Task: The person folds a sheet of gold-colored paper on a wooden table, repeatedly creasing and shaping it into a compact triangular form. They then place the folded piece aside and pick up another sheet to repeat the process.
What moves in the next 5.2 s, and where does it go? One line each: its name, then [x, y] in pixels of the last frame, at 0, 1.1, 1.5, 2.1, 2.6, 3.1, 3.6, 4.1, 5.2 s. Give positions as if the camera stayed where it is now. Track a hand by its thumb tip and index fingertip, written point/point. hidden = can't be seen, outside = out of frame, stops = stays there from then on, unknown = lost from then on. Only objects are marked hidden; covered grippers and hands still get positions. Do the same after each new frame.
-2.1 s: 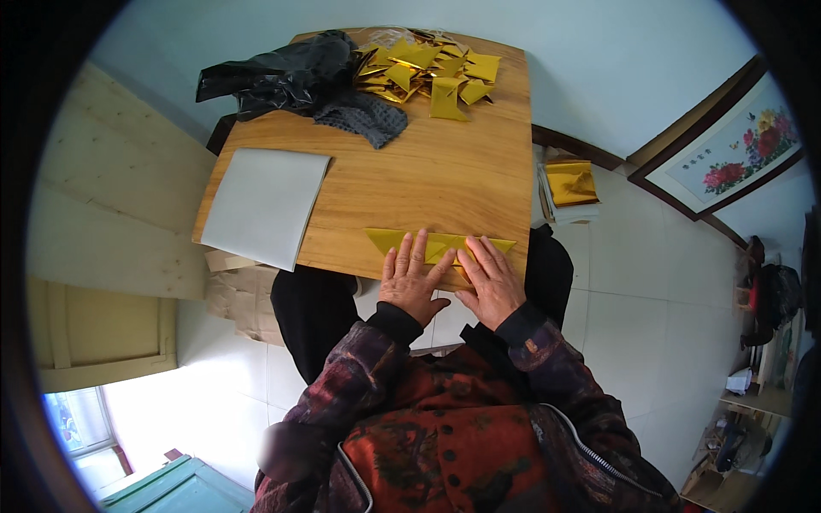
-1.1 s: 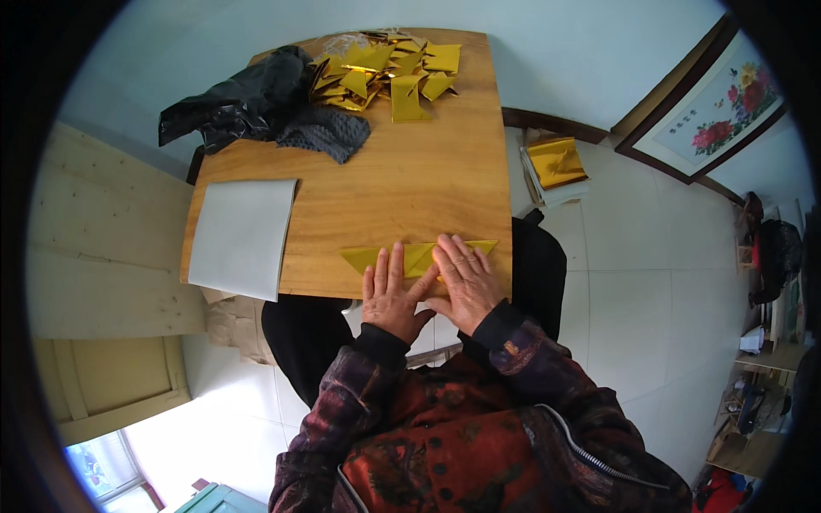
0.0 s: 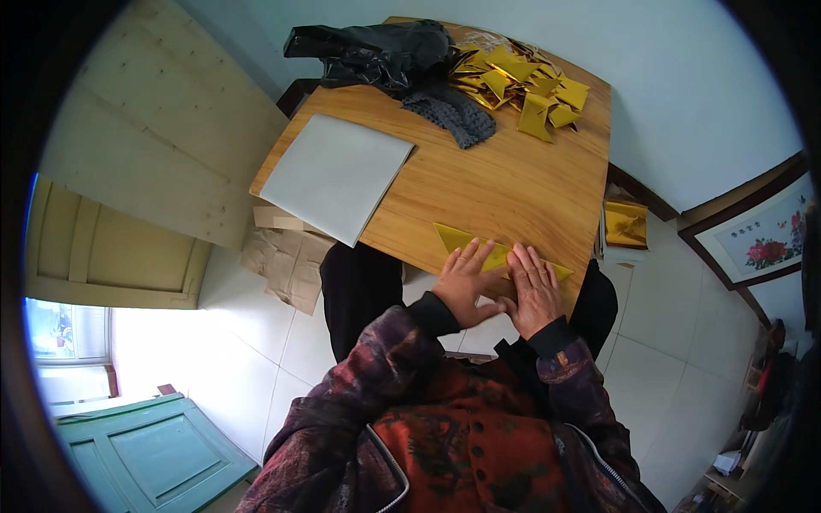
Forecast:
folded gold foil paper sheet: [500, 256] [500, 256] [507, 262] [498, 258] [494, 248] [494, 248] [494, 248] [495, 253] [494, 241]
left hand: [499, 308]/[505, 262] [503, 304]/[496, 250] [494, 297]/[497, 249] [487, 270]/[499, 248] [486, 263]/[499, 251] [482, 259]/[499, 251] [479, 260]/[498, 250] [490, 283]/[499, 248] [488, 287]/[504, 246]
right hand: [498, 298]/[512, 254] [499, 297]/[515, 253] [528, 301]/[546, 265] [507, 322]/[527, 272] [486, 321]/[493, 272] [492, 338]/[492, 294] [490, 339]/[492, 291] [526, 313]/[508, 289] [522, 290]/[520, 283]

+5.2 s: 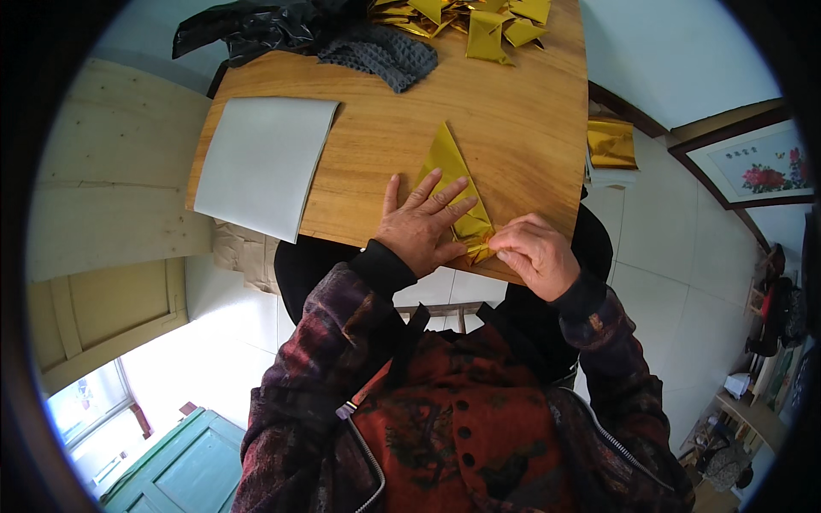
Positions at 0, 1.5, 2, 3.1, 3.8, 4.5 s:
left hand: [461, 249]/[472, 198] [444, 234]/[471, 203] [446, 230]/[471, 201] stops
right hand: [500, 253]/[496, 244] [480, 209]/[496, 211] [492, 220]/[501, 220] [495, 220]/[499, 213] [492, 226]/[489, 204] [485, 246]/[493, 214]

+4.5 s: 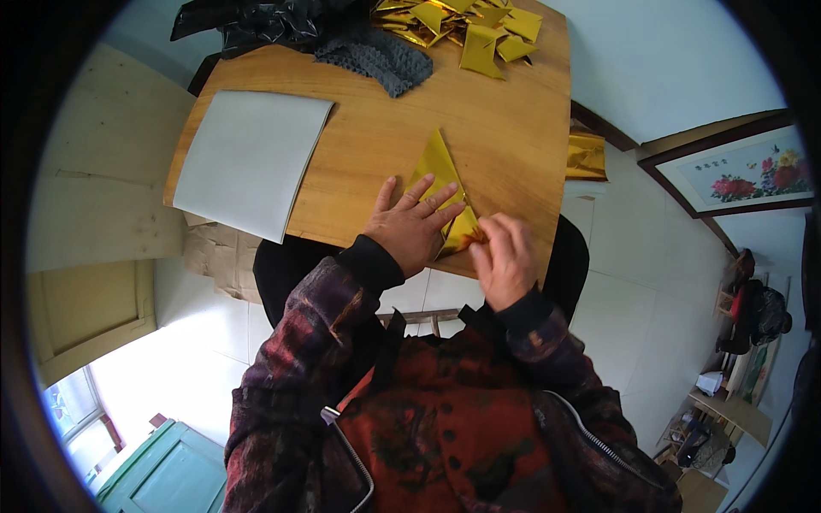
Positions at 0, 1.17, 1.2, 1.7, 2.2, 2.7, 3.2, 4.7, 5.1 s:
folded gold foil paper sheet: [445, 198] [443, 195] [443, 193] [440, 193] [440, 193] [438, 198] [438, 195] [439, 201] [426, 232]
left hand: [434, 232]/[458, 203] [437, 234]/[457, 203] [436, 235]/[456, 203] [431, 231]/[452, 200] [426, 223]/[451, 194] [423, 215]/[446, 194] [420, 217]/[446, 196] [434, 242]/[445, 204] [425, 278]/[436, 239]
right hand: [469, 250]/[480, 220] [451, 285]/[453, 230] [450, 285]/[452, 230] [449, 279]/[447, 228] [448, 283]/[429, 241] [433, 315]/[414, 280] [451, 287]/[466, 238] [458, 247]/[465, 242] [442, 286]/[433, 284]

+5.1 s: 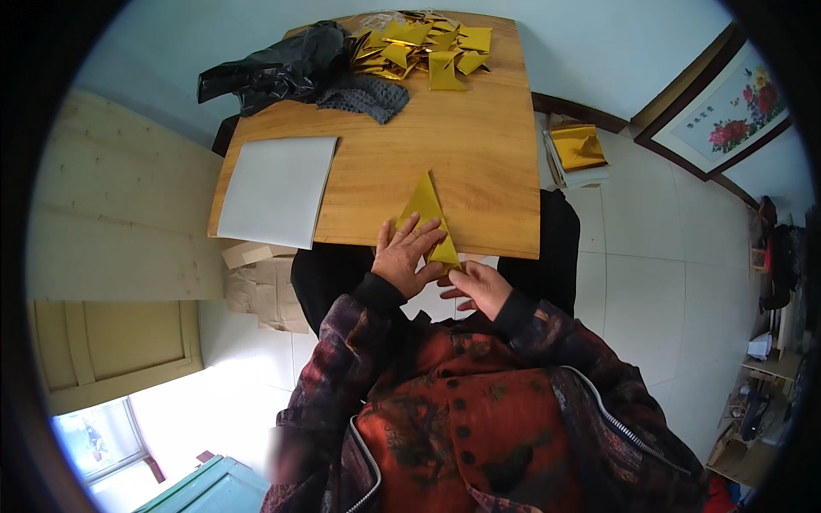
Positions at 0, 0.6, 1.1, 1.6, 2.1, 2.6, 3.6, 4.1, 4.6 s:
folded gold foil paper sheet: [427, 224] [384, 252] [352, 293] [362, 296] [371, 299] [379, 291] [390, 271] [427, 246] [430, 245]
left hand: [438, 270]/[441, 234] [432, 290]/[428, 274] [404, 314]/[395, 310] [421, 317]/[412, 314] [429, 318]/[422, 312] [427, 321]/[426, 309] [431, 295]/[428, 287] [448, 299]/[451, 291] [453, 306]/[452, 306]
right hand: [452, 272]/[446, 275] [434, 287]/[442, 293] [452, 326]/[455, 307] [449, 319]/[457, 311] [450, 318]/[454, 311] [449, 327]/[459, 324] [443, 310]/[447, 298] [454, 281]/[463, 288] [457, 282]/[465, 290]

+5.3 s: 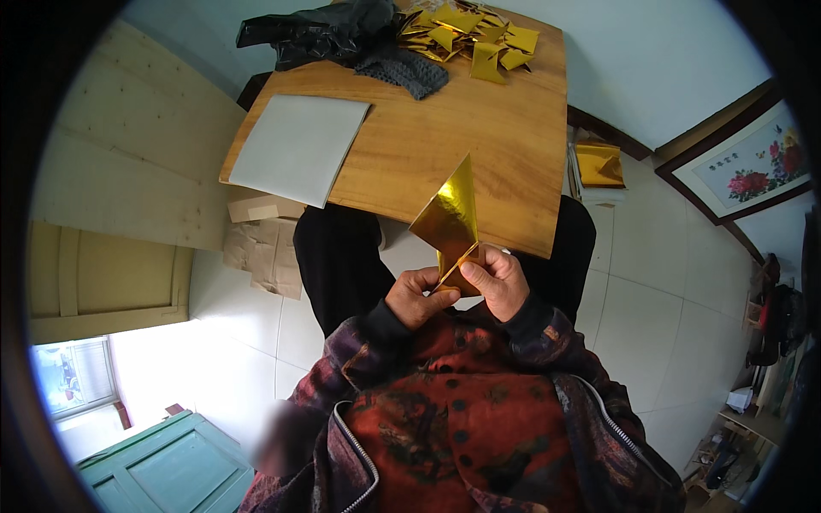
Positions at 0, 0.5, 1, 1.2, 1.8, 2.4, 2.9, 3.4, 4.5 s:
folded gold foil paper sheet: [453, 228] [443, 228] [458, 213] [463, 210] [467, 212] [427, 239] [415, 238] [431, 235] [482, 236]
left hand: [459, 294]/[465, 286] [456, 287]/[461, 276] [447, 305]/[453, 285] [446, 309]/[445, 301] [450, 289]/[442, 296] [426, 277]/[442, 246] [428, 246]/[438, 239] [451, 278]/[456, 245] [444, 282]/[441, 273]
right hand: [463, 263]/[463, 271] [461, 261]/[463, 269] [473, 260]/[476, 268] [481, 259]/[481, 268] [478, 264]/[485, 275] [462, 282]/[468, 291] [451, 294]/[455, 291] [455, 280]/[458, 284] [480, 259]/[478, 258]

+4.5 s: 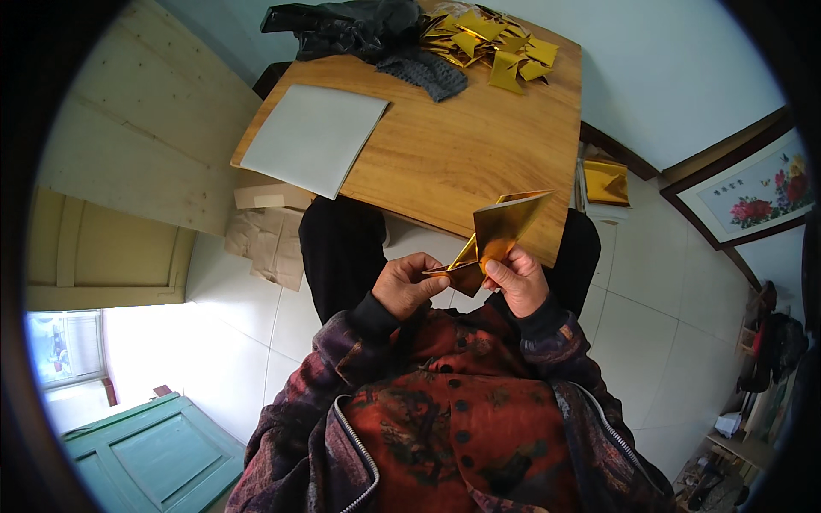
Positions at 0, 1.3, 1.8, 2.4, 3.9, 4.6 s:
folded gold foil paper sheet: [490, 240] [488, 219] [486, 219] [480, 220] [484, 218] [481, 201]
left hand: [449, 282]/[447, 274] [468, 212]/[481, 183] [475, 226]/[479, 184] [472, 224]/[469, 182] [467, 231]/[492, 213] [471, 230]/[492, 213]
right hand: [487, 262]/[484, 261] [502, 215]/[498, 206] [512, 240]/[499, 218] [480, 226]/[485, 183] [506, 257]/[498, 237] [504, 227]/[507, 230]

